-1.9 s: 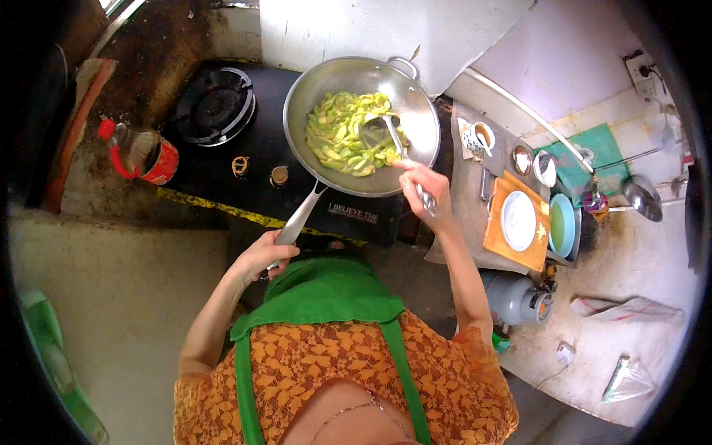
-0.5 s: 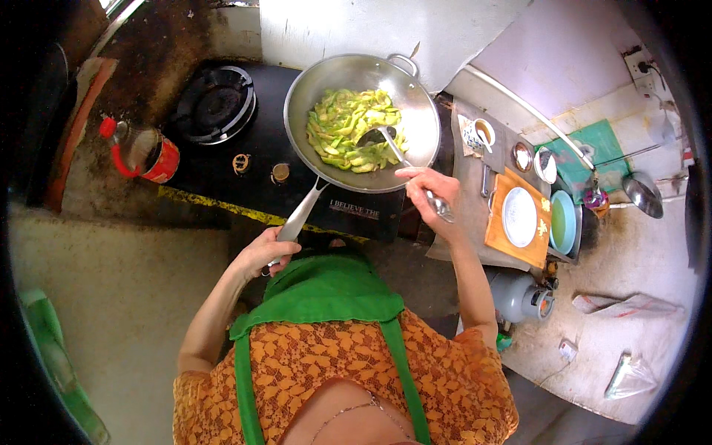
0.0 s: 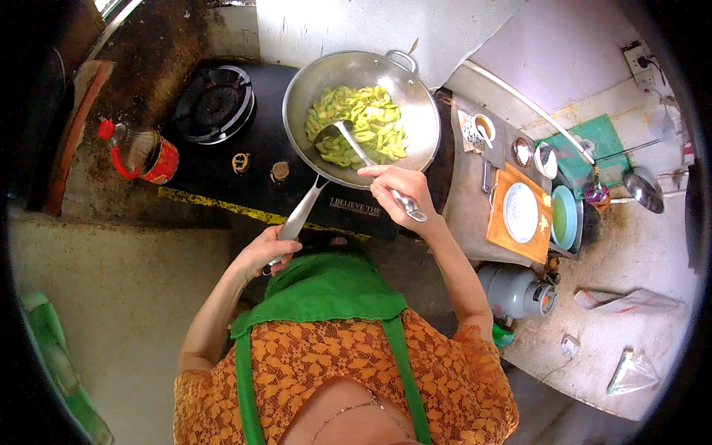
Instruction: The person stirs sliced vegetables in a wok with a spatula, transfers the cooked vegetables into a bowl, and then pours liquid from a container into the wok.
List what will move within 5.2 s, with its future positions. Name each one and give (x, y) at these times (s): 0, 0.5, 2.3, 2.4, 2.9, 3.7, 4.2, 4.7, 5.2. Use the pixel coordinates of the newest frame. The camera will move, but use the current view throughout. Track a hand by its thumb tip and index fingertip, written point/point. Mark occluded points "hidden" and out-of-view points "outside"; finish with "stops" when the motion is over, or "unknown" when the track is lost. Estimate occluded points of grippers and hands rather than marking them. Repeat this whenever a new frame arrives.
metal spatula: (369, 165) (391, 166) (418, 170) (411, 184) (415, 158) (423, 166) (406, 161) (384, 188) (384, 188)
left hand: (300, 248)/(291, 245) (300, 248)/(293, 244) (299, 249)/(290, 246) (300, 249)/(290, 247) (300, 247)/(291, 246) (300, 247)/(292, 244) (301, 241)/(294, 243) (283, 269)/(287, 264) (259, 234)/(270, 247)
right hand: (378, 189)/(382, 192) (401, 194)/(403, 198) (425, 199)/(426, 201) (422, 207)/(424, 208) (421, 179)/(421, 181) (425, 189)/(427, 192) (407, 189)/(409, 190) (374, 287)/(378, 270) (399, 257)/(402, 229)

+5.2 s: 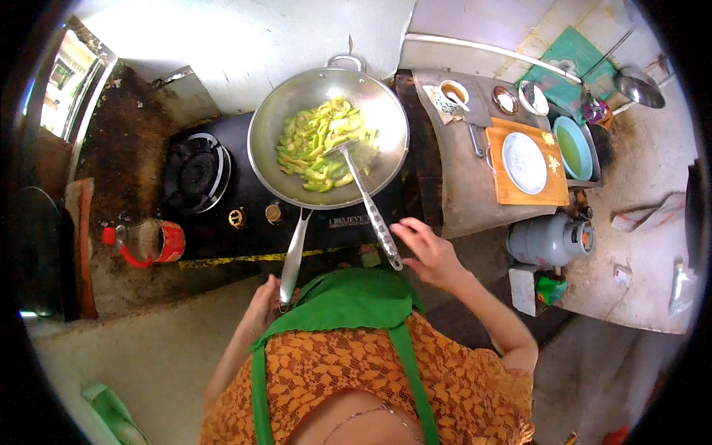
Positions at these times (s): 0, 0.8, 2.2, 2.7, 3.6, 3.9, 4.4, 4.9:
metal spatula: (364, 196) (351, 101) (359, 124) (345, 186) (384, 107) (360, 108) (365, 172) (335, 93)
sliced green vegetables: (324, 144) (317, 149) (318, 129) (311, 148) (326, 142) (314, 142) (315, 149) (326, 144)
left hand: (276, 276)/(291, 283) (311, 265)/(307, 272) (309, 262)/(309, 274) stops
right hand: (408, 256)/(398, 229) (335, 100)/(354, 93) (371, 108)/(367, 114) (376, 227)/(371, 222) (399, 83)/(396, 90) (374, 102)/(368, 109) (382, 199)/(387, 200) (339, 80)/(333, 91)

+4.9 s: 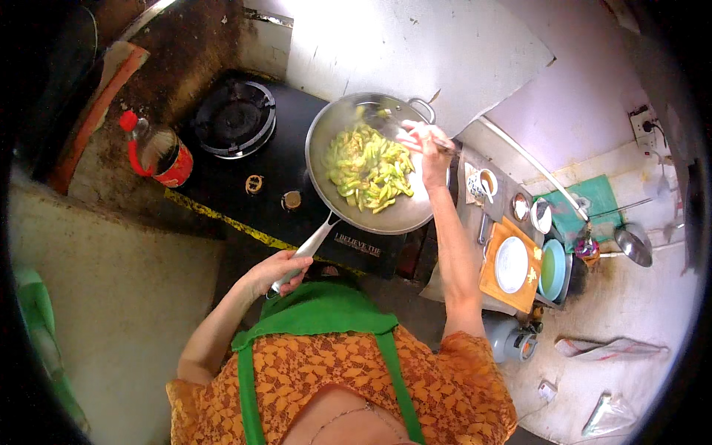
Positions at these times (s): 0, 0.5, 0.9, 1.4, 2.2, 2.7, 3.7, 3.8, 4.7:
metal spatula: (409, 132) (396, 195) (394, 163) (407, 193) (412, 174) (402, 207) (394, 212) (383, 183) (406, 178)
right hand: (423, 125)/(411, 130) (405, 215)/(406, 219) (393, 178)/(393, 180) (410, 217)/(411, 218) (410, 187)/(411, 190) (411, 229)/(412, 231) (408, 206)/(397, 203) (390, 188)/(380, 184) (406, 187)/(408, 189)

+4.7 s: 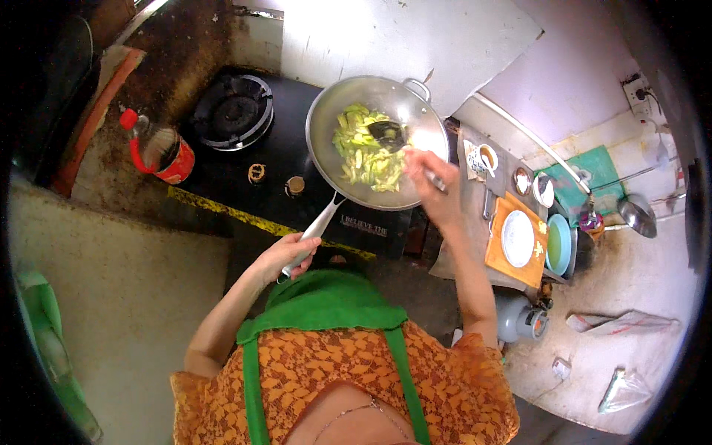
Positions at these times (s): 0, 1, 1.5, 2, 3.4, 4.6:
metal spatula: (409, 154) (406, 139) (391, 139) (447, 201) (425, 108) (412, 151)
right hand: (411, 162)/(413, 164) (410, 150)/(409, 149) (401, 141)/(399, 148) (471, 227)/(468, 234) (423, 109)/(421, 110) (408, 172)/(409, 172)

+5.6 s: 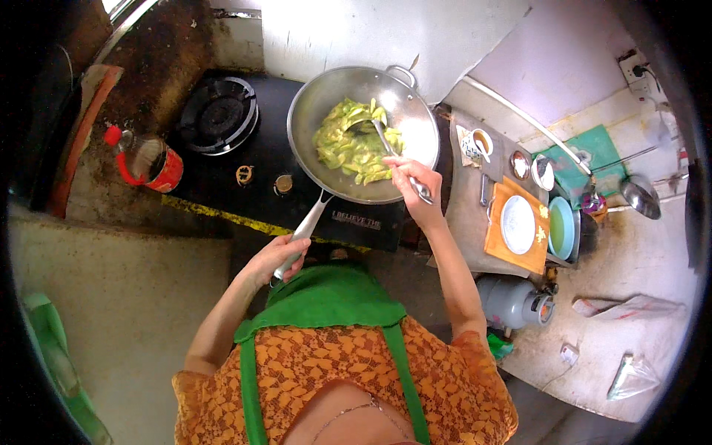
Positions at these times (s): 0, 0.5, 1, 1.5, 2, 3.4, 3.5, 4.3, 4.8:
metal spatula: (392, 152) (394, 135) (407, 141) (386, 202) (412, 198) (411, 189) (412, 190) (402, 192) (376, 177)
right hand: (396, 172)/(396, 176) (393, 152)/(395, 153) (408, 155)/(409, 161) (403, 244)/(393, 233) (410, 233)/(412, 230) (408, 228)/(398, 245) (410, 228)/(398, 244) (433, 240)/(424, 209) (406, 221)/(397, 190)

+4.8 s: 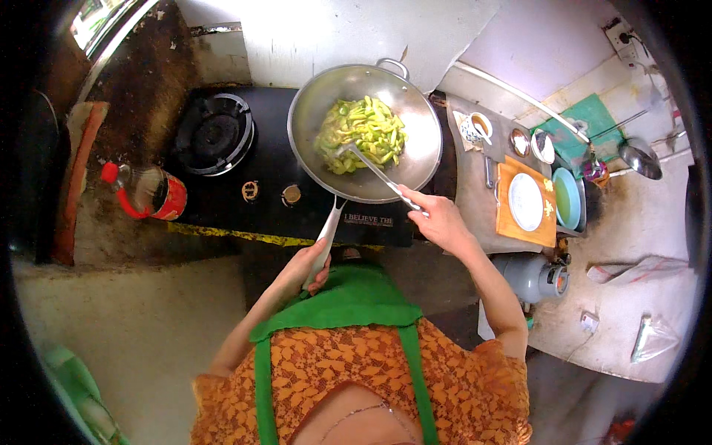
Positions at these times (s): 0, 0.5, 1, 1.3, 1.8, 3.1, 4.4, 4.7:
metal spatula: (382, 176) (410, 165) (409, 159) (389, 173) (408, 163) (421, 157) (419, 133) (401, 160)
right hand: (418, 215)/(405, 186) (435, 205)/(430, 179) (427, 198)/(422, 173) (421, 208)/(411, 182) (430, 198)/(426, 173) (444, 198)/(436, 172) (433, 166)/(429, 146) (429, 193)/(420, 170)

